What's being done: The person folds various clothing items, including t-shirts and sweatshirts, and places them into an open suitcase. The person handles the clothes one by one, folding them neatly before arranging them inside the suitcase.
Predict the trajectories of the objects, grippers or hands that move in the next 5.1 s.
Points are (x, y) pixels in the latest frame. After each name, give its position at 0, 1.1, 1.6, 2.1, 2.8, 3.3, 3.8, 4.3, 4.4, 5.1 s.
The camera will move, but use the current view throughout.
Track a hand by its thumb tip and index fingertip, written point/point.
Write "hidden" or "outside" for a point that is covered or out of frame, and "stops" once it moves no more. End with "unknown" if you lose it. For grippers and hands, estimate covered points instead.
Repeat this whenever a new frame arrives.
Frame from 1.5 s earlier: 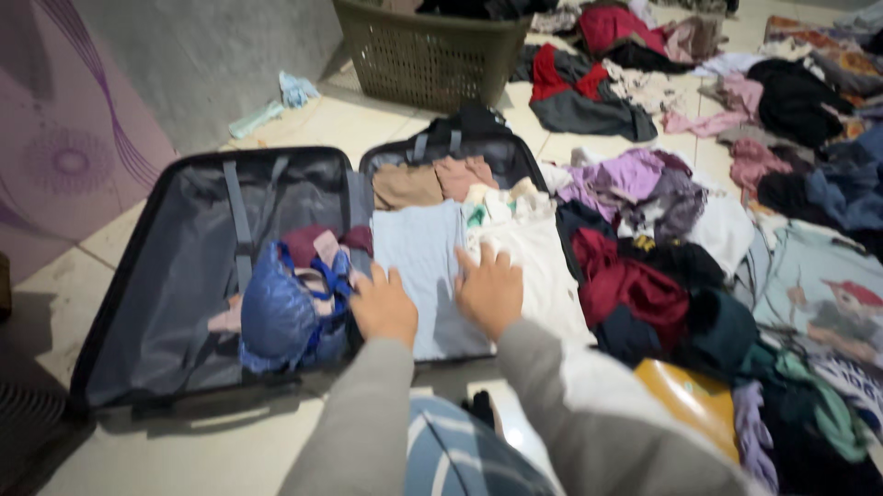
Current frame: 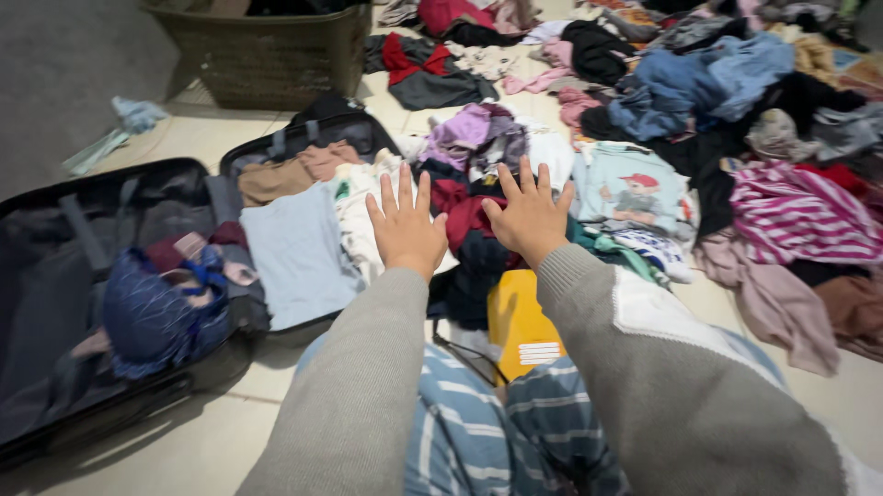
left hand: (444, 216)/(424, 172) (523, 145)/(513, 105) (525, 138)/(515, 103) (529, 159)/(522, 125) (570, 179)/(565, 148) (620, 202)/(619, 175) (625, 216)/(628, 191) (623, 192)/(622, 195) (624, 198)/(625, 199) (601, 208)/(578, 216)
right hand: (488, 206)/(504, 167) (555, 143)/(571, 111) (593, 143)/(611, 112) (602, 165)/(617, 139) (621, 186)/(636, 163) (638, 199)/(652, 182) (637, 201)/(651, 188) (666, 202)/(672, 211) (668, 211)/(659, 216) (654, 193)/(643, 195)

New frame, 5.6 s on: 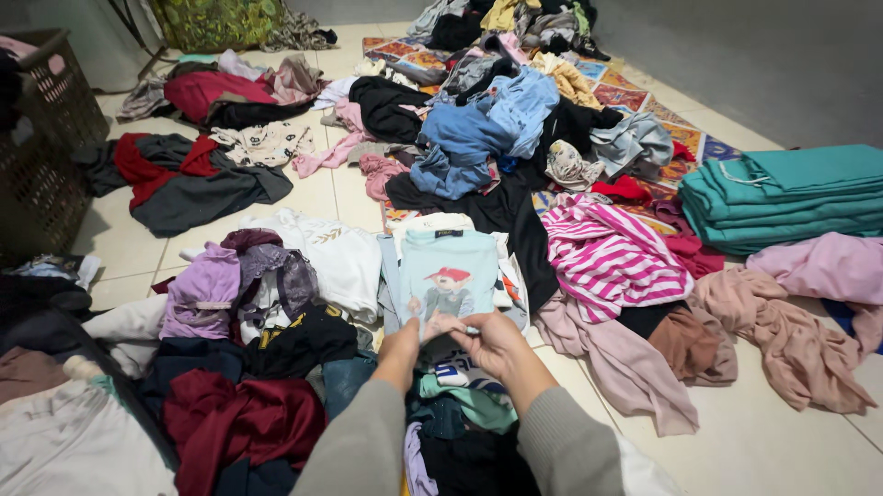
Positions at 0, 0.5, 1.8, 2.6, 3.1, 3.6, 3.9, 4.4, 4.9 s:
light blue bear-print t-shirt: (448, 280) (436, 331) (389, 336) (72, 434) (1, 471) outside outside outside outside
left hand: (416, 319)/(404, 336) (413, 369)/(405, 360) (350, 331)/(335, 291) outside outside outside outside (28, 490)/outside outside
right hand: (462, 319)/(457, 302) (493, 343)/(466, 344) (404, 318)/(419, 272) (45, 440)/(89, 329) outside/(12, 375) outside/(140, 470) (82, 495)/(86, 441) (53, 473)/(58, 415) outside/(67, 454)

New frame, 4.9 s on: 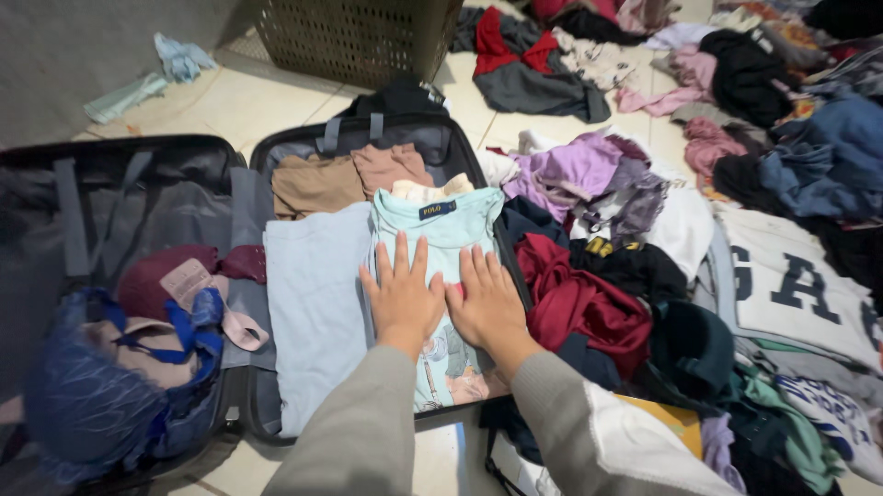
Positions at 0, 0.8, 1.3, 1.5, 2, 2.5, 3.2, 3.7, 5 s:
white t-shirt with blue lettering: (828, 413) (828, 413) (828, 413) (828, 413) (828, 413) (828, 413) (843, 396) (845, 402) (810, 420)
left hand: (439, 277)/(422, 238) (472, 395)/(444, 344) (550, 412)/(547, 350) (611, 401)/(612, 335) (771, 375)/(781, 307) (784, 427)/(797, 367) (803, 408)/(824, 381) (813, 407)/(806, 396) (825, 363)/(838, 327)
right hand: (449, 286)/(467, 248) (479, 386)/(497, 339) (591, 363)/(611, 317) (676, 372)/(697, 323) (867, 406)/outside (847, 479)/outside (852, 444)/(855, 415) (868, 451)/(862, 421) outside

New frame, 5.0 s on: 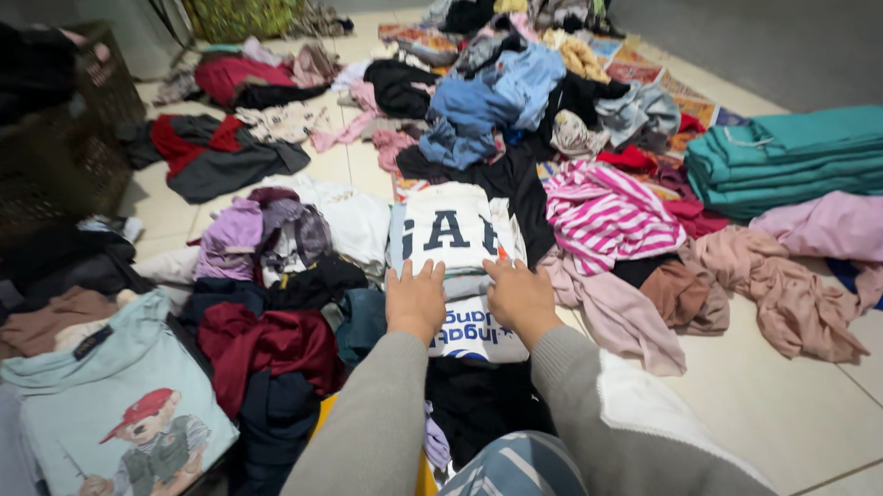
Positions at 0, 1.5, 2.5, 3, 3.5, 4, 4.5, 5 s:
white GAP shirt: (447, 231) (450, 221) (446, 317) (444, 324) (457, 312) (432, 313) (327, 321) (141, 377)
left hand: (440, 293)/(440, 262) (439, 261)/(443, 263) (434, 392)/(430, 388) (429, 342)/(410, 341) (438, 308)/(413, 315) (386, 298)/(368, 282) (262, 307)/(246, 267) (45, 363)/(57, 333)
right hand: (495, 291)/(487, 263) (479, 252)/(472, 252) (477, 320)/(513, 310) (465, 316)/(469, 316) (475, 302)/(476, 264) (434, 288)/(450, 252) (322, 297)/(343, 228) (86, 370)/(134, 264)

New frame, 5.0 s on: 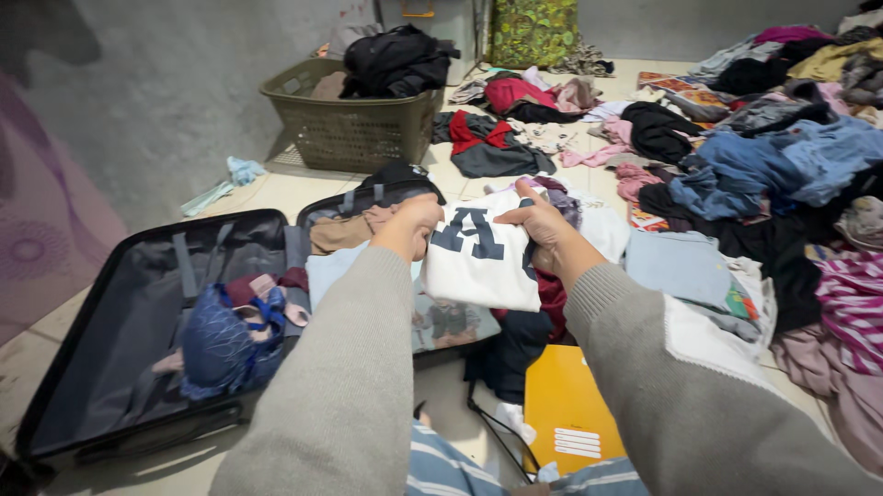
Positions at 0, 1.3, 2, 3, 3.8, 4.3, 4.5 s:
white GAP shirt: (479, 248) (326, 160) (343, 225) (332, 228) (328, 233) (343, 240) (348, 241)
left hand: (446, 218)/(452, 205) (296, 140)/(287, 116) (330, 241)/(313, 223) (325, 276)/(319, 261) (309, 278)/(309, 277) (343, 228)/(330, 211) (346, 229)/(331, 213)
right hand: (500, 222)/(518, 181) (345, 138)/(365, 107) (358, 227)/(369, 205) (338, 263)/(351, 239) (354, 264)/(348, 267) (346, 230)/(355, 216) (349, 231)/(358, 218)

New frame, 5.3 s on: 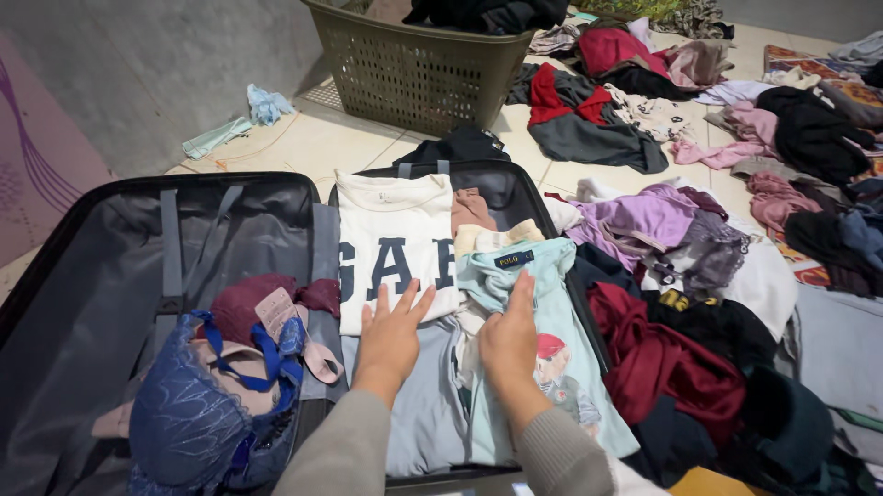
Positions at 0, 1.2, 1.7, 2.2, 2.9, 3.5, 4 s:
left hand: (402, 332)/(432, 289) (548, 405)/(523, 338) (616, 441)/(604, 370) (743, 433)/(749, 357) outside outside outside
right hand: (492, 315)/(513, 269) (592, 411)/(615, 348) (700, 442)/(721, 379) (859, 425)/(882, 359) outside outside outside

